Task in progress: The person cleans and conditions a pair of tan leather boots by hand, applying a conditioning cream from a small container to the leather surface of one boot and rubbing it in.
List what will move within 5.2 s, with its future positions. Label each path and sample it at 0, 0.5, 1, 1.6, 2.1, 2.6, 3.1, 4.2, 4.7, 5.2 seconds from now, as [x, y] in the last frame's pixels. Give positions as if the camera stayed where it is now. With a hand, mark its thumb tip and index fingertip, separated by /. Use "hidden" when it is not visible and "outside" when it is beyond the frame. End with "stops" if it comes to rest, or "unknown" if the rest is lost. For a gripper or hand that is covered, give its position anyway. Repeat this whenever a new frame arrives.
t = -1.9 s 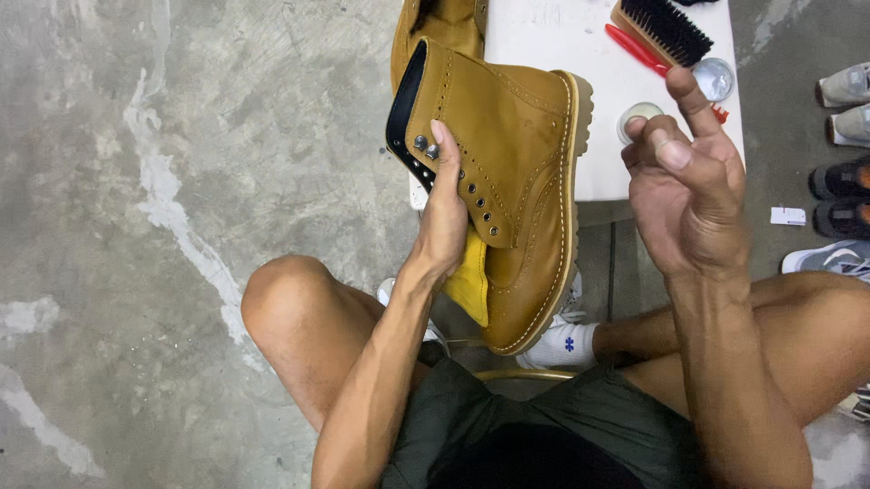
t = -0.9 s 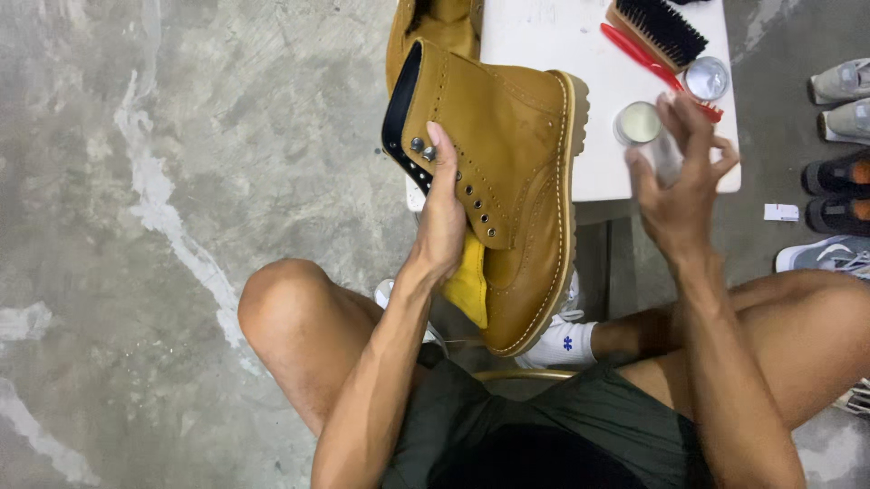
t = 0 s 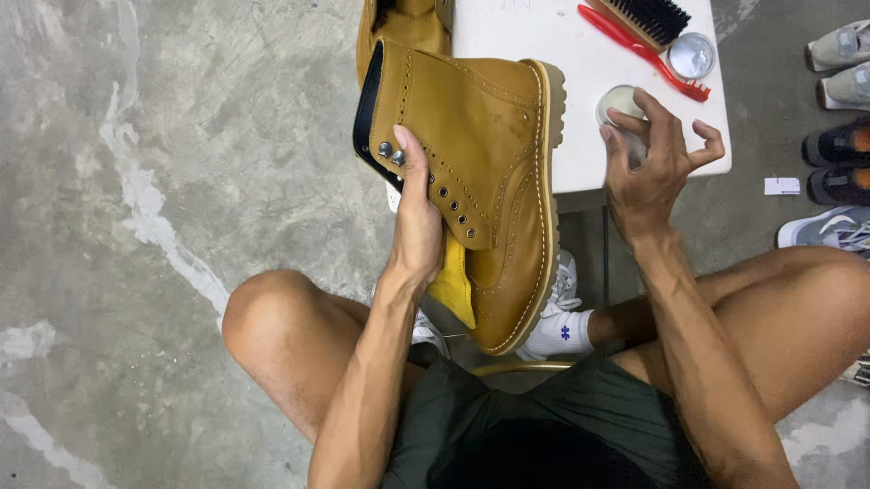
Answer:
left hand: [397, 134]/[452, 102] [396, 135]/[448, 102] [397, 135]/[451, 103] [396, 134]/[448, 100] [398, 135]/[449, 100] [396, 133]/[449, 100] [395, 132]/[451, 101] [394, 136]/[463, 104] [396, 141]/[450, 108] [389, 142]/[449, 119]
right hand: [606, 124]/[629, 100] [607, 124]/[625, 108] [603, 122]/[634, 108] [606, 130]/[646, 76] [606, 128]/[645, 74] [606, 126]/[672, 67] [602, 122]/[687, 57] [527, 167]/[523, 80] [481, 241]/[461, 154] [496, 299]/[475, 221]

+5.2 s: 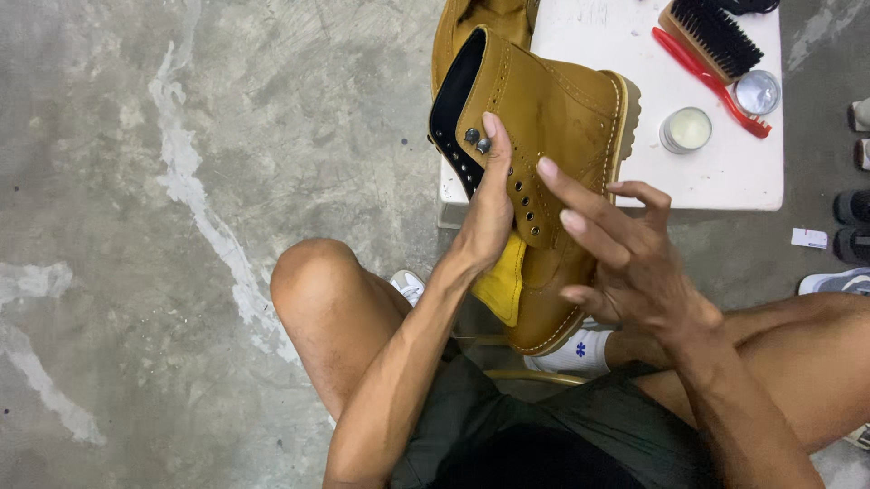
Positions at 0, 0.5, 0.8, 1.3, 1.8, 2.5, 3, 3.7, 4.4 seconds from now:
left hand: [484, 126]/[526, 117] [484, 130]/[501, 114] [487, 122]/[529, 111] [482, 121]/[543, 105] [478, 117]/[545, 102] [482, 119]/[530, 97] [478, 121]/[527, 104] [486, 118]/[552, 100] [458, 121]/[546, 83]
right hand: [567, 292]/[566, 211] [562, 258]/[571, 169] [636, 229]/[641, 122] [609, 264]/[606, 140] [738, 145]/[795, 95] [683, 183]/[719, 129] [679, 181]/[687, 141] [633, 147]/[657, 80] [564, 155]/[561, 87]

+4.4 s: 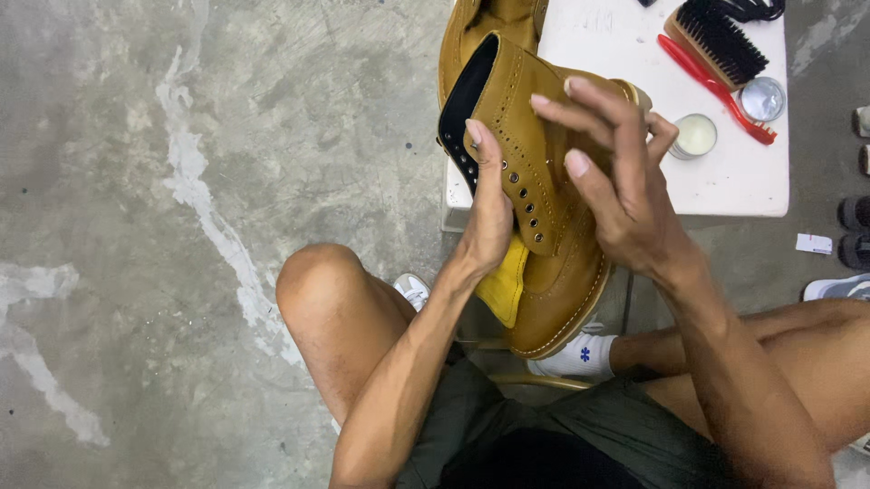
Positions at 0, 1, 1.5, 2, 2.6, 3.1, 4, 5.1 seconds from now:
left hand: [467, 127]/[552, 90] [460, 134]/[492, 109] [466, 138]/[485, 111] [468, 129]/[543, 103] [468, 127]/[532, 97] [463, 128]/[529, 99] [468, 128]/[566, 112] [483, 129]/[553, 105]
right hand: [571, 161]/[569, 95] [587, 241]/[556, 168] [585, 241]/[559, 175] [588, 192]/[577, 125] [600, 216]/[573, 169] [615, 208]/[583, 159] [586, 259]/[561, 193] [590, 230]/[581, 161]

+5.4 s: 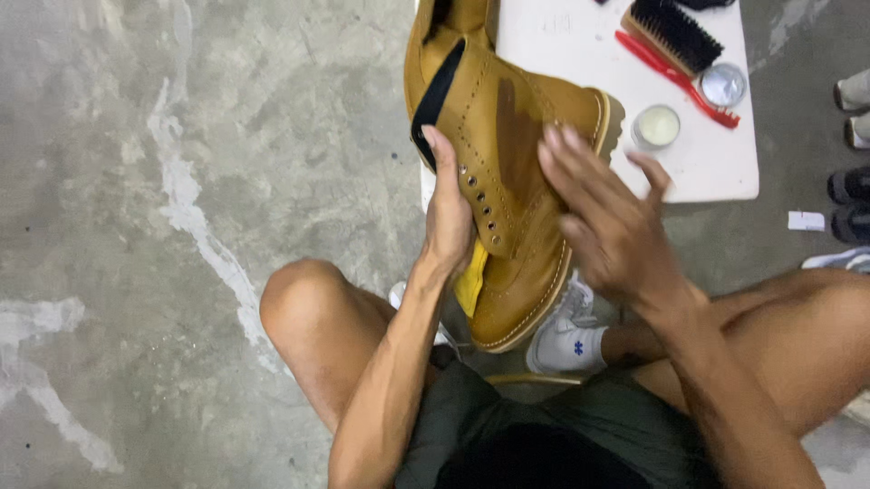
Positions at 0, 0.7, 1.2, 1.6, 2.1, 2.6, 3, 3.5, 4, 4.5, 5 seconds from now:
tan leather brogue boot: [517, 183] [523, 175] [524, 174] [531, 178] [530, 182] [535, 185] [513, 175] [528, 172] [535, 130] stops
left hand: [423, 129]/[501, 103] [436, 120]/[516, 99] [435, 119]/[509, 101] [440, 119]/[516, 101] [437, 123]/[494, 98] [446, 124]/[522, 98] [422, 111]/[490, 88] [444, 103]/[488, 96] [437, 65]/[494, 42] [428, 69]/[476, 45] [429, 67]/[473, 42]
right hand: [561, 207]/[544, 150] [601, 187]/[575, 120] [624, 156]/[616, 70] [546, 190]/[538, 112] [510, 209]/[487, 147] [542, 184]/[521, 122] [677, 202]/[615, 188] [653, 166]/[686, 110] [652, 140]/[668, 104] [647, 145]/[696, 96] [647, 141]/[709, 90]

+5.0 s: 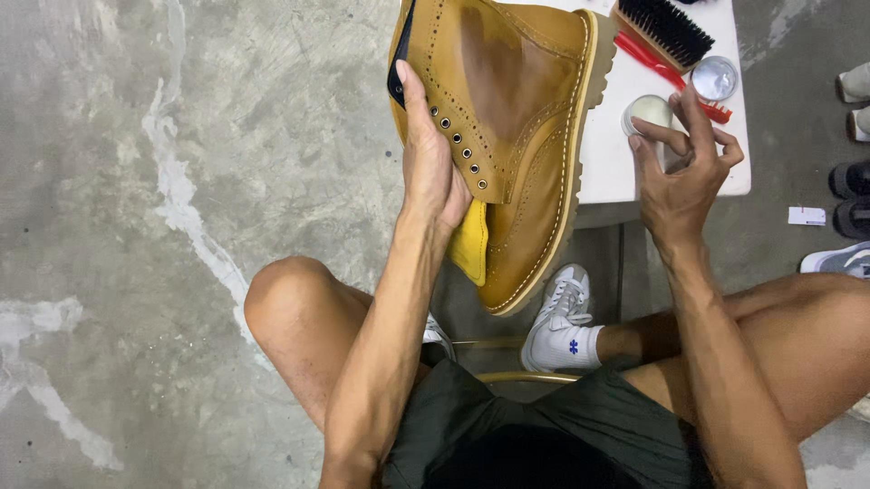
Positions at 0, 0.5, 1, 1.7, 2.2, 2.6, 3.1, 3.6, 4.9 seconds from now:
tan leather brogue boot: [508, 133] [511, 132] [517, 132] [530, 139] [518, 144] [516, 150] [509, 142] [508, 144] [522, 154]
left hand: [399, 69]/[449, 43] [410, 72]/[466, 41] [415, 83]/[494, 55] [437, 89]/[507, 45] [406, 84]/[483, 45] [400, 91]/[474, 56] [395, 87]/[466, 52] [426, 81]/[482, 57] [450, 93]/[500, 71]
right hand: [633, 140]/[693, 88] [624, 132]/[657, 79] [511, 133]/[484, 72] [533, 110]/[499, 43] [521, 152]/[489, 94] [638, 149]/[668, 89] [633, 133]/[666, 93] [533, 94]/[515, 28] [568, 180]/[538, 92]

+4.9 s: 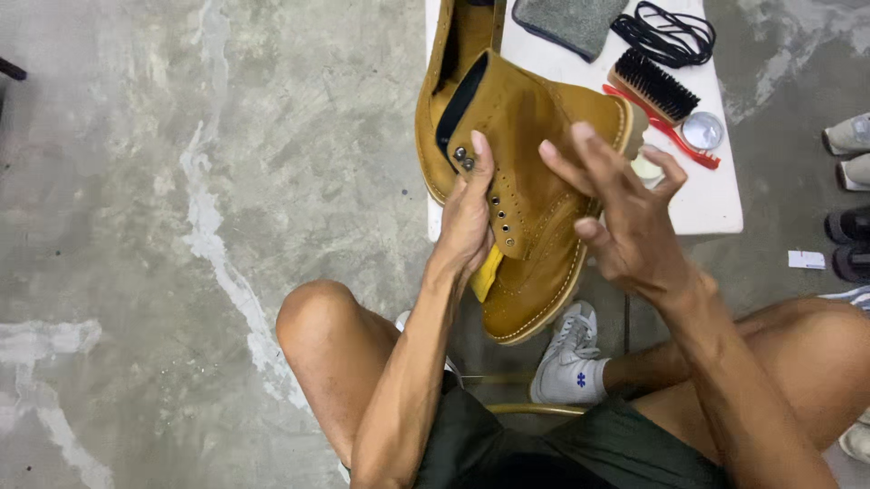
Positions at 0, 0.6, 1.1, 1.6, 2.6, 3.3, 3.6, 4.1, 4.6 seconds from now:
left hand: [478, 135]/[518, 118] [484, 132]/[529, 117] [468, 131]/[506, 118] [476, 133]/[513, 117] [489, 137]/[521, 122] [483, 137]/[503, 118] [494, 141]/[509, 118] [474, 141]/[525, 126] [452, 141]/[501, 133]
right hand: [579, 208]/[552, 135] [560, 179]/[552, 100] [642, 185]/[654, 149] [640, 184]/[678, 143] [597, 192]/[598, 135] [623, 229]/[613, 187] [643, 189]/[656, 153] [640, 184]/[672, 145] [520, 218]/[499, 167]

